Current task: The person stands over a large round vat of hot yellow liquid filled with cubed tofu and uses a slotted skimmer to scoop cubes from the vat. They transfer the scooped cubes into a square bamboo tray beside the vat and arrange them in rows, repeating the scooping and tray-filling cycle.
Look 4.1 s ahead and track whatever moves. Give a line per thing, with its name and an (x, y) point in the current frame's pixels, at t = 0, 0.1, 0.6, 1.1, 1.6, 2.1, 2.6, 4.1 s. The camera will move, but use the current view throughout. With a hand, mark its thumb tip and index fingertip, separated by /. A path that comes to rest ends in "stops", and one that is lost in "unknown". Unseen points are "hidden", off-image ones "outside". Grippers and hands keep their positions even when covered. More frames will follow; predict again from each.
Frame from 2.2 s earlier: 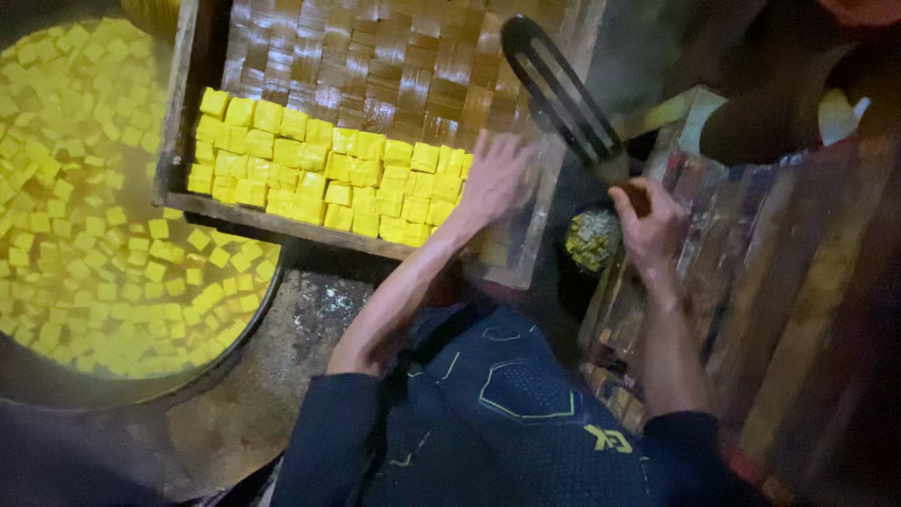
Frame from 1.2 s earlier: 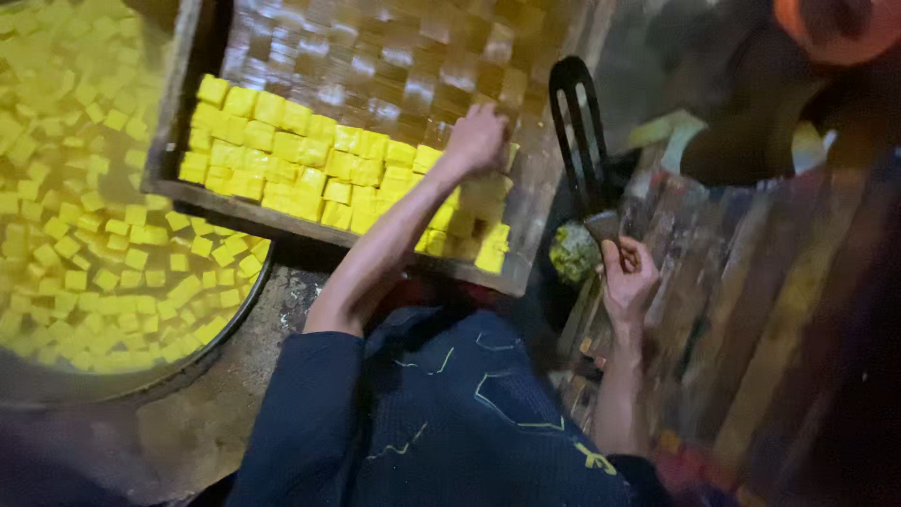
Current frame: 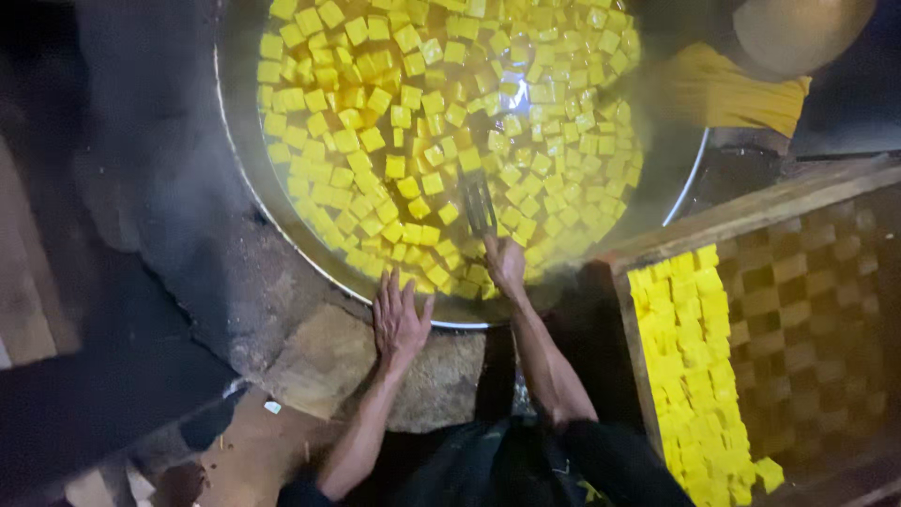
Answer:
black slotted skimmer: (481, 215) (482, 191) (448, 155) (520, 181) (759, 359) (762, 358) (774, 383) (495, 158)
scoop of yellow tofu cubes: hidden hidden (415, 123) (505, 116) (770, 314) (734, 313) (718, 306) (733, 302)
left hand: (435, 293)/(411, 272) (434, 294)/(412, 275) (431, 297)/(412, 281) (427, 300)/(405, 287) (465, 295)/(460, 282) (642, 296)/(651, 286) (728, 278)/(734, 270) (433, 314)/(414, 289)
right hand: (480, 221)/(489, 239) (475, 190)/(493, 192) (451, 168)/(467, 169) (559, 256)/(549, 264) (764, 409)/(763, 407) (730, 410)/(744, 412) (743, 441)/(759, 445) (491, 167)/(504, 180)

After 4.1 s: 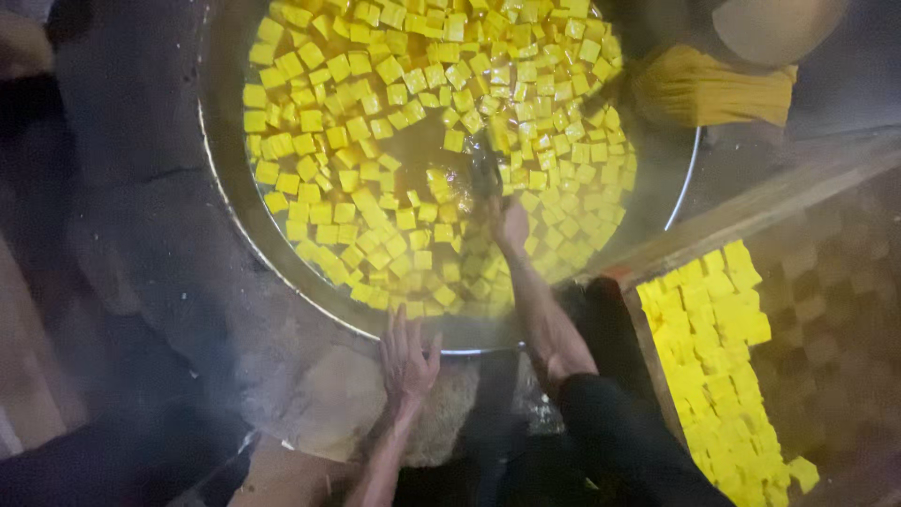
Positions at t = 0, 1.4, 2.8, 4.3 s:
black slotted skimmer: (486, 172) (523, 151) (791, 450) (433, 127)
scoop of yellow tofu cubes: hidden (523, 82) (745, 371) hidden
left hand: (439, 336)/(417, 312) (418, 330)/(402, 313) (694, 386)/(729, 373) (453, 342)/(432, 325)
right hand: (482, 182)/(497, 194) (545, 220)/(532, 220) outside (442, 149)/(450, 160)

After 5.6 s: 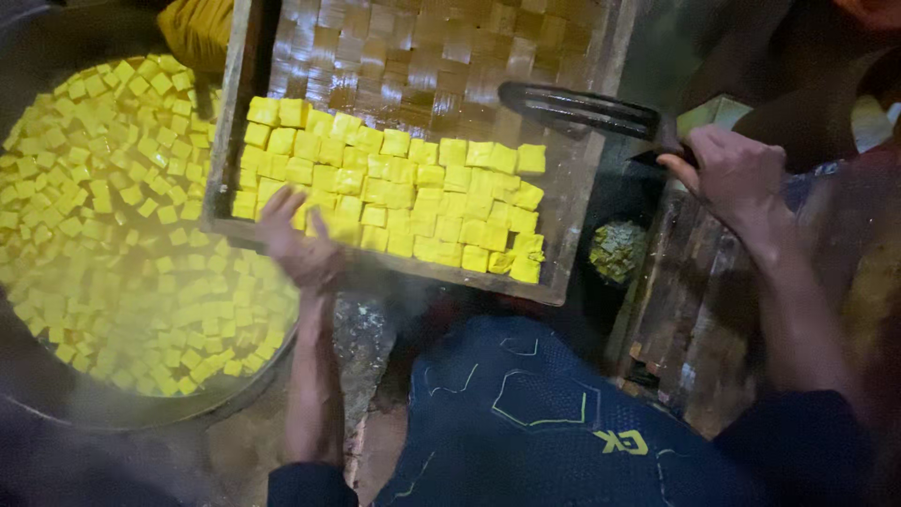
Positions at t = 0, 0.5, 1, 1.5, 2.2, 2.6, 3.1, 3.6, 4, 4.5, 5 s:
black slotted skimmer: (612, 117) (625, 122) (342, 159) (220, 253) (252, 250) (198, 292) (140, 302) (293, 114) (369, 66) (410, 38) (364, 49)
scoop of yellow tofu cubes: hidden hidden hidden hidden hidden (131, 303) (65, 313) (202, 99) (300, 70) (311, 75) (298, 67)
left hand: (315, 211)/(301, 197) (478, 155)/(478, 134) (231, 312)/(217, 306) (276, 313)/(260, 314) (291, 312)/(279, 311) (286, 313)/(273, 310) (281, 315)/(273, 317) (263, 336)/(255, 333) (222, 272)/(211, 268) (368, 83)/(349, 62) (342, 201)/(327, 179)
right hand: (658, 161)/(695, 152) (682, 171)/(713, 163) (428, 211)/(429, 198) (244, 257)/(273, 257) (268, 250)/(279, 241) (204, 289)/(233, 281) (167, 298)/(194, 293) (361, 139)/(373, 125) (441, 106)/(437, 81) (468, 120)/(471, 94) (442, 81)/(427, 55)

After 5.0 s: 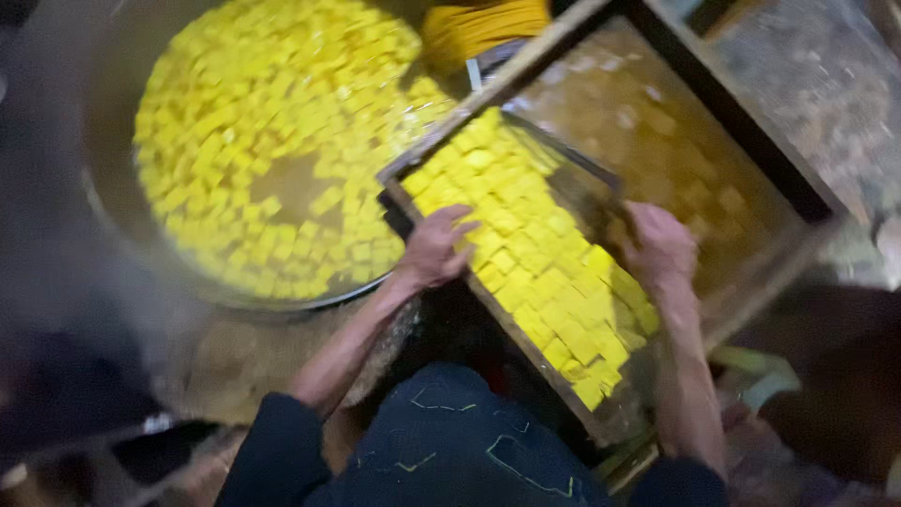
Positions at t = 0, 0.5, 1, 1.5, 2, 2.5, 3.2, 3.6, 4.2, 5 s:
black slotted skimmer: (580, 165) (314, 178) (347, 192) (320, 118) (299, 67) (563, 215) (641, 231) (614, 225) (318, 214) (236, 165)
scoop of yellow tofu cubes: hidden hidden hidden (323, 93) (290, 7) (535, 160) (583, 214) hidden hidden hidden
left hand: (470, 248)/(474, 225) (293, 283)/(273, 275) (313, 291)/(290, 283) (315, 300)/(293, 287) (307, 298)/(285, 291) (289, 289)/(273, 282) (548, 169)/(566, 135) (478, 221)/(494, 199) (297, 276)/(279, 267) (308, 285)/(292, 278)
right hand: (618, 228)/(624, 204) (357, 221)/(355, 234) (350, 210)/(360, 232) (312, 126)/(328, 146) (309, 116)/(321, 118) (598, 269)/(605, 266) (656, 307)/(675, 300) (643, 293)/(660, 282) (341, 233)/(364, 244) (242, 176)/(263, 183)

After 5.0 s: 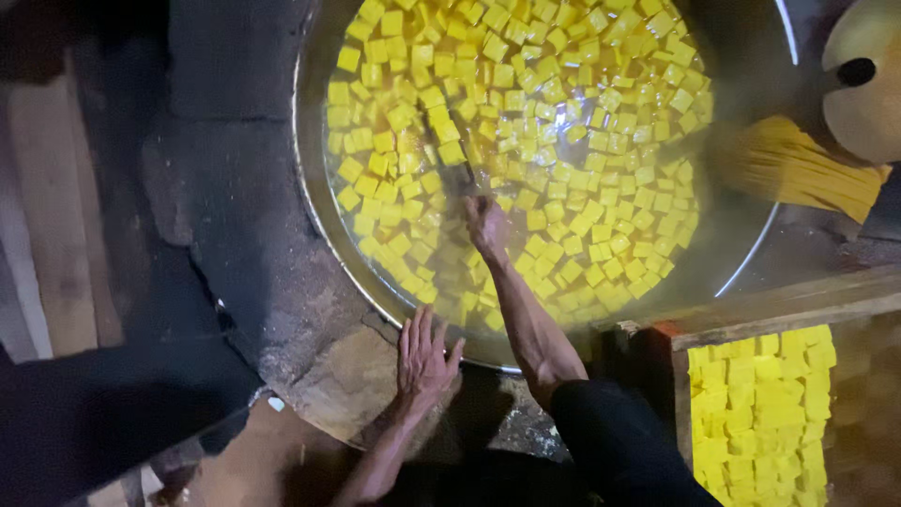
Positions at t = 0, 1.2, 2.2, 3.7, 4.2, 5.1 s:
black slotted skimmer: (453, 163) outside (734, 460) (624, 196) (870, 464) (844, 453)
scoop of yellow tofu cubes: (442, 125) outside hidden hidden hidden hidden
scoop of yellow tofu cubes: hidden hidden hidden (636, 81) (885, 387) (842, 371)
left hand: (461, 340)/(443, 316) (630, 405)/(640, 395) (622, 401)/(629, 386) (459, 353)/(440, 331) (526, 323)/(525, 307) (696, 351)/(750, 354)
right hand: (456, 185)/(465, 195) outside outside (603, 274)/(602, 265) outside outside

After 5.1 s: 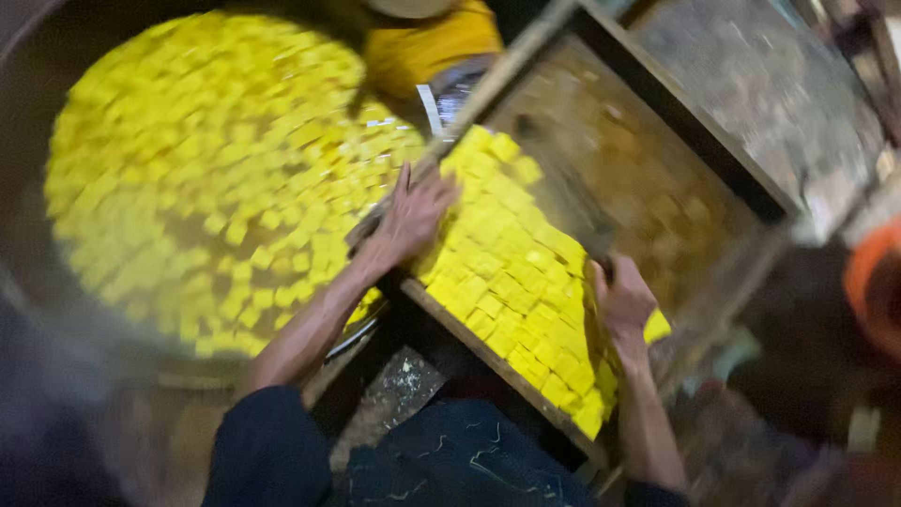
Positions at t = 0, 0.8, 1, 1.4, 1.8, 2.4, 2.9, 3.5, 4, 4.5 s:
black slotted skimmer: (572, 200) (276, 256) (225, 243) (141, 168) (435, 205) (604, 230) (598, 238) (272, 271) (249, 251) (197, 229)
scoop of yellow tofu cubes: hidden hidden (188, 216) (81, 122) (385, 153) (550, 214) hidden hidden hidden hidden
left hand: (433, 213)/(461, 186) (261, 340)/(232, 335) (268, 346)/(242, 340) (267, 349)/(240, 342) (255, 363)/(234, 354) (451, 223)/(447, 205) (502, 195)/(519, 165) (264, 343)/(241, 334) (277, 344)/(257, 338) (283, 351)/(265, 343)
right hand: (590, 262)/(606, 258) (290, 271)/(318, 268) (228, 249)/(256, 256) (201, 210)/(214, 209) (491, 257)/(494, 251) (609, 295)/(624, 289) (620, 304)/(635, 293) (309, 289)/(332, 295) (248, 265)/(272, 262) (199, 240)/(219, 232)

